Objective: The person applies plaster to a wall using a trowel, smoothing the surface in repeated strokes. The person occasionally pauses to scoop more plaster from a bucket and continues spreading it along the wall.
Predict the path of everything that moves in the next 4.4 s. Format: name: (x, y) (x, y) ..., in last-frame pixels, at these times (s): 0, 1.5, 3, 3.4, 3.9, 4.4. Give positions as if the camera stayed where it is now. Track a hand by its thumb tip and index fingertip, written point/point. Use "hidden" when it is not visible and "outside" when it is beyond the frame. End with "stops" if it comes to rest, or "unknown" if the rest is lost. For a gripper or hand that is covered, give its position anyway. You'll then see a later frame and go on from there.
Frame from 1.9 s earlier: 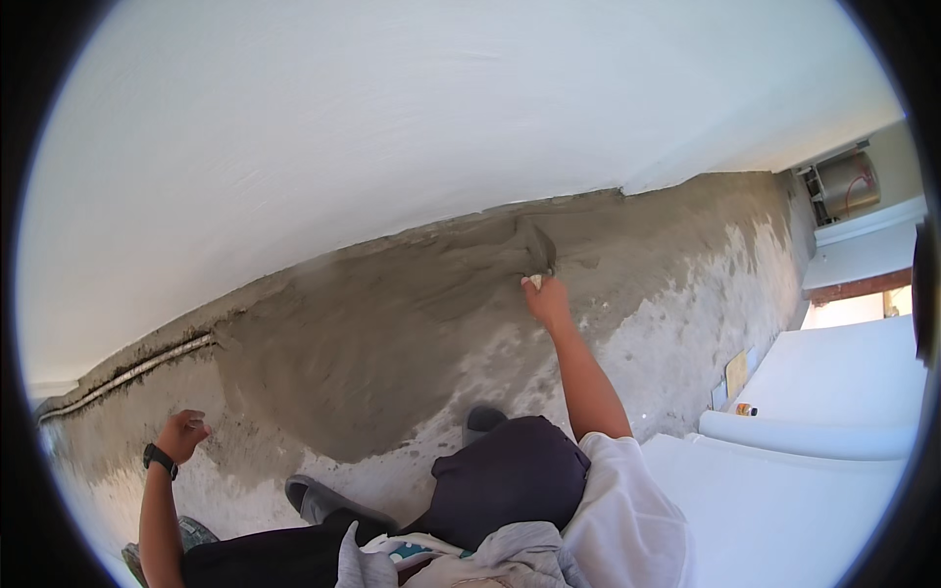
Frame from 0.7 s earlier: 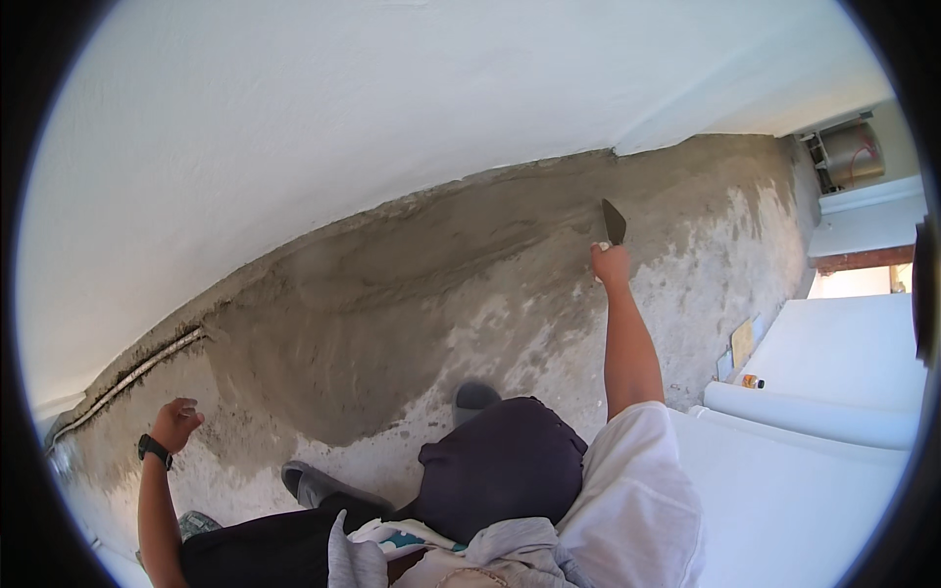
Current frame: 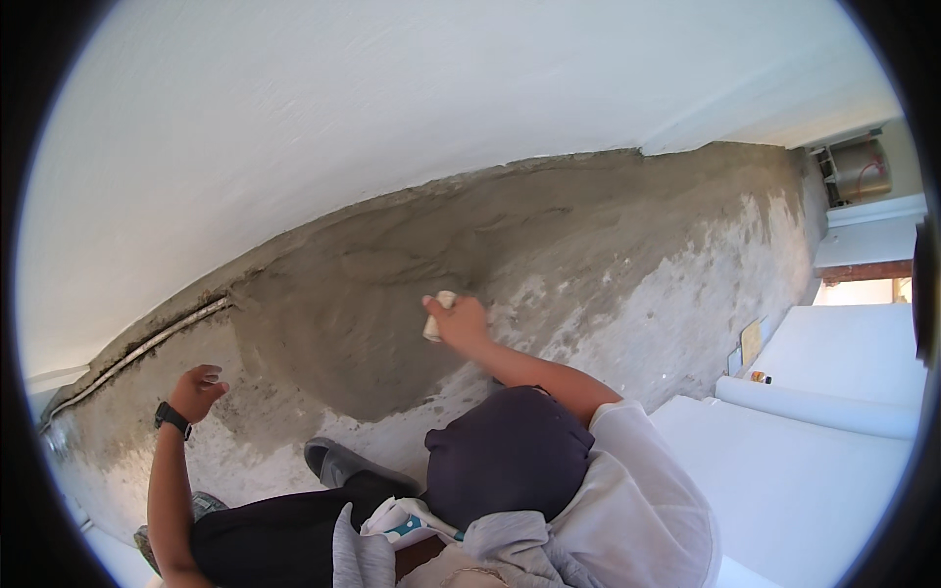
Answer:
pointed metal trowel with pale handle: (444, 288) (639, 186) (558, 184) (528, 202) (414, 249) (643, 199)
right hand: (424, 299)/(439, 317) (617, 207)/(626, 213) (558, 215)/(571, 213) (521, 227)/(536, 225) (419, 277)/(433, 269) (622, 217)/(628, 224)

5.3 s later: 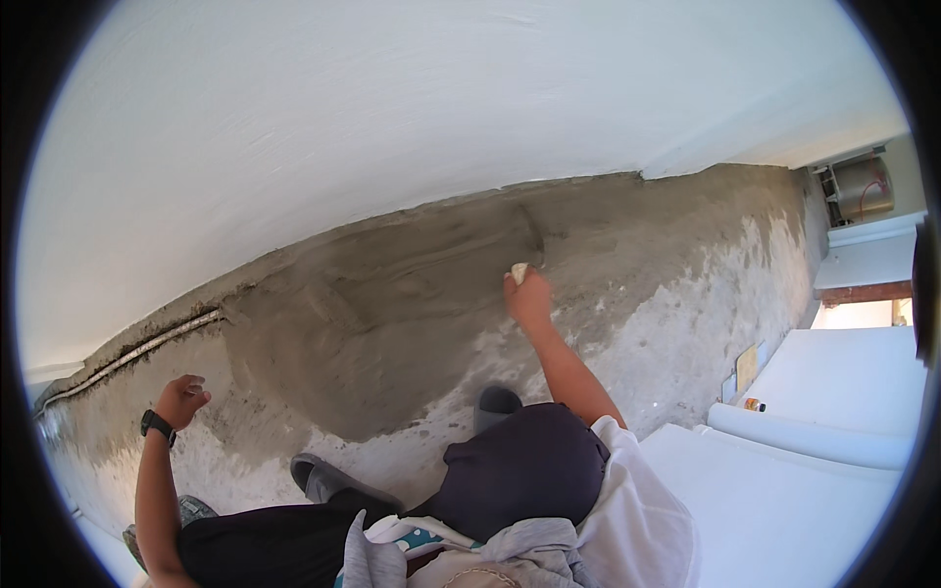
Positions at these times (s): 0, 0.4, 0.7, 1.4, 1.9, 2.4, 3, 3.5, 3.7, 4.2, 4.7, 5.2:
pointed metal trowel with pale handle: (531, 244) (376, 298) (454, 263) (608, 207) (547, 220) (455, 253) (473, 261) (498, 259) (507, 250) (521, 237) (572, 238) (589, 231)
left hand: (205, 397)/(199, 383) (208, 407)/(202, 393) (197, 399)/(191, 384) (203, 387)/(198, 373) (208, 394)/(201, 380) (205, 413)/(198, 399) (204, 393)/(198, 379) (221, 380)/(214, 368) (218, 382)/(211, 368) (218, 390)/(211, 376) (220, 395)/(213, 387) (213, 389)/(208, 379)
right hand: (507, 277)/(521, 277) (381, 328)/(398, 325) (445, 288)/(459, 281) (592, 233)/(601, 237) (536, 256)/(547, 255) (453, 283)/(466, 276) (468, 285)/(485, 277) (511, 282)/(528, 280) (520, 266)/(534, 265) (533, 253)/(545, 256) (582, 253)/(593, 253) (608, 239)/(613, 262)

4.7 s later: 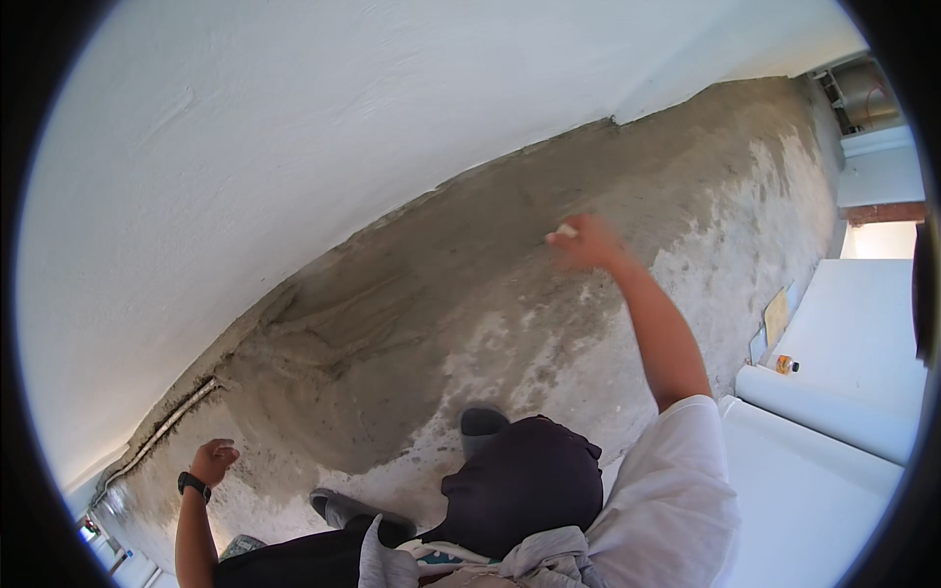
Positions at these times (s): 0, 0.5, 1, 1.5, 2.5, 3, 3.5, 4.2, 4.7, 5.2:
pointed metal trowel with pale handle: (540, 220) (557, 208) (511, 230) (486, 246) (503, 230) (534, 228) (535, 240) (535, 265) (501, 276) (546, 219)
right hand: (552, 237)/(570, 231) (581, 214)/(595, 238) (526, 240)/(550, 247) (497, 276)/(521, 277) (510, 250)/(525, 250) (553, 242)/(565, 233) (563, 260)/(580, 257) (562, 277)/(586, 277) (521, 303)/(545, 298) (569, 242)/(589, 231)

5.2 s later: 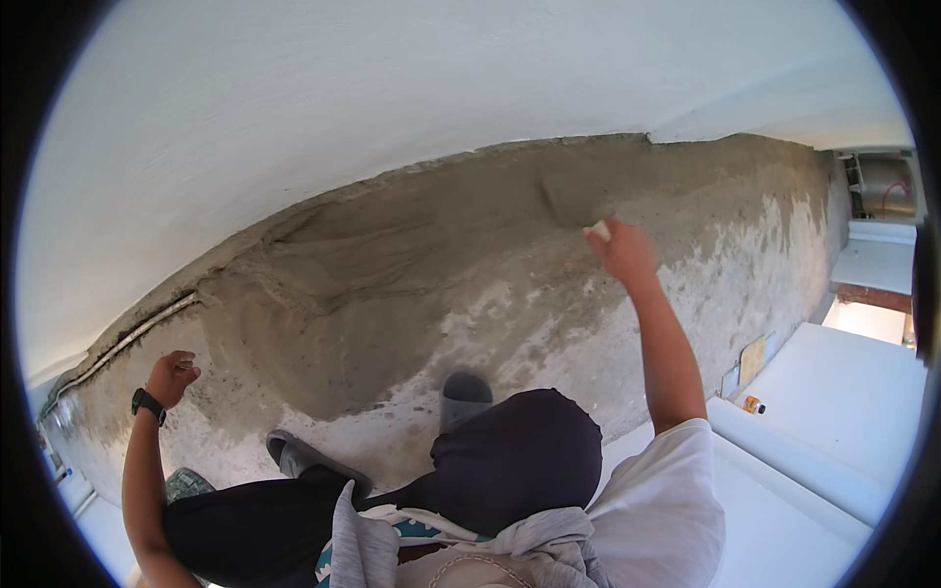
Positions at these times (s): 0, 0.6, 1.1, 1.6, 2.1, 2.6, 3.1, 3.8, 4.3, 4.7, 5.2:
pointed metal trowel with pale handle: (569, 207) (523, 254) (594, 219) (572, 231) (550, 223) (601, 202) (616, 189) (645, 179) (663, 182) (671, 179) (674, 190)
right hand: (587, 233)/(605, 228) (542, 267)/(561, 263) (616, 232)/(631, 238) (585, 229)/(572, 243) (568, 250)/(585, 240) (614, 217)/(625, 215) (633, 207)/(644, 199) (652, 198)/(663, 194) (672, 200)/(682, 198) (683, 199)/(693, 203) (692, 197)/(700, 207)

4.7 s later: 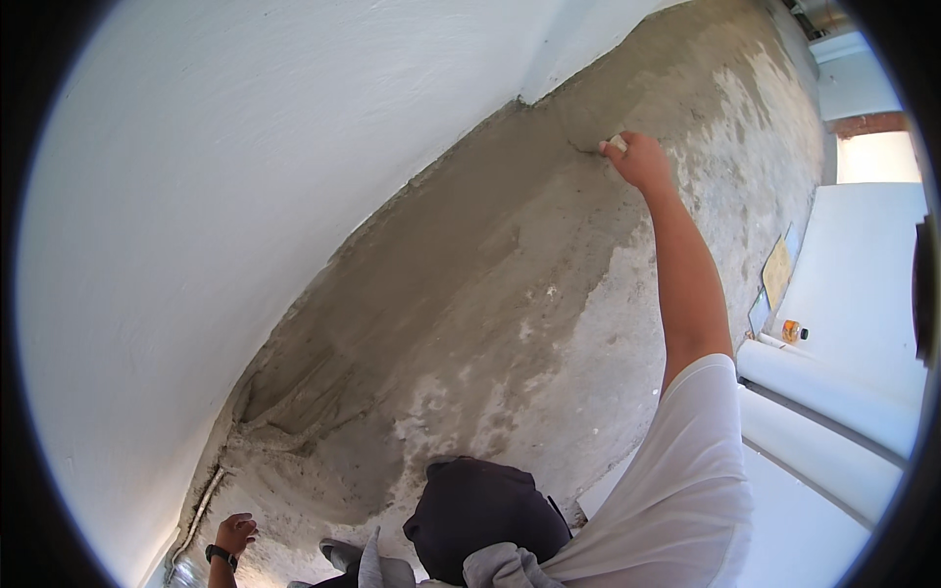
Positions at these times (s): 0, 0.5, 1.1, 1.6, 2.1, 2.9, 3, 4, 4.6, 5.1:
pointed metal trowel with pale handle: (584, 128) (599, 133) (498, 250) (321, 360) (346, 341) (394, 306) (408, 305) (286, 450) (316, 468) (285, 494)
left hand: (251, 523)/(249, 517) (249, 526)/(251, 517) (233, 532)/(223, 514) (261, 549)/(260, 547) outside outside outside outside outside/(318, 582) (319, 583)/(311, 571)
right hand: (609, 146)/(626, 141) (622, 133)/(640, 136) (518, 286)/(542, 275) (336, 393)/(351, 368) (375, 292)/(378, 257) (407, 346)/(430, 332) (419, 345)/(444, 336) (277, 467)/(293, 465) (305, 483)/(325, 485) (285, 506)/(301, 508)

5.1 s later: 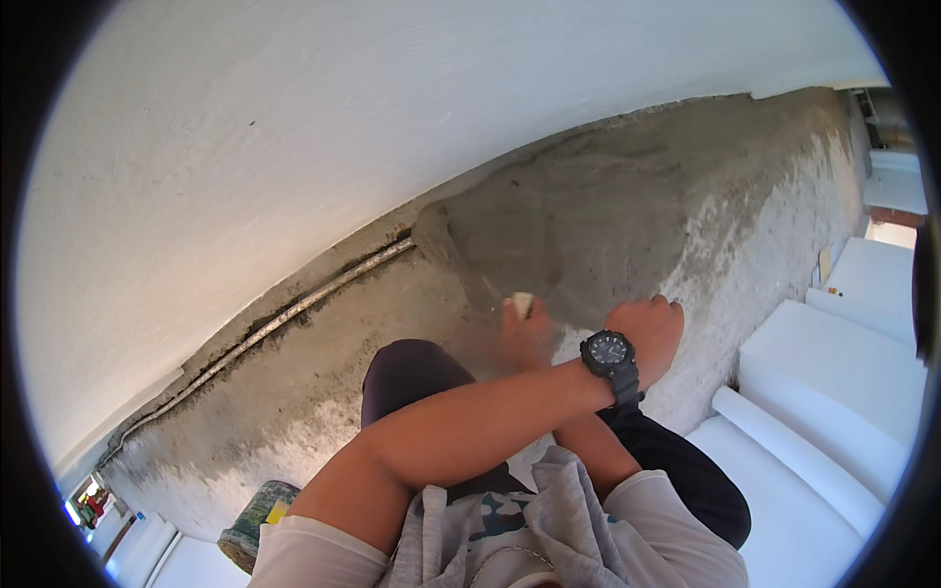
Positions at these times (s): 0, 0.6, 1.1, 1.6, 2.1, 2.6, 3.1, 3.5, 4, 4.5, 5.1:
pointed metal trowel with pale handle: (515, 287) (578, 239) (687, 178) (576, 251) (647, 143) (584, 161) (677, 171) (667, 164) (580, 202) (422, 276) (612, 229)
left hand: (668, 343)/(661, 325) (680, 345)/(670, 326) (621, 330)/(609, 314) (655, 310)/(641, 300) (651, 304)/(631, 297) (644, 303)/(626, 296) (652, 312)/(637, 301) (645, 310)/(631, 299) (654, 309)/(637, 301) (661, 329)/(647, 318) (658, 360)/(651, 348)
right hand: (510, 303)/(524, 312) (573, 267)/(591, 262) (668, 200)/(673, 205) (565, 276)/(572, 267) (657, 173)/(665, 165) (588, 189)/(595, 179) (665, 203)/(676, 204) (649, 189)/(657, 195) (556, 230)/(568, 238) (426, 317)/(438, 302) (585, 261)/(598, 270)

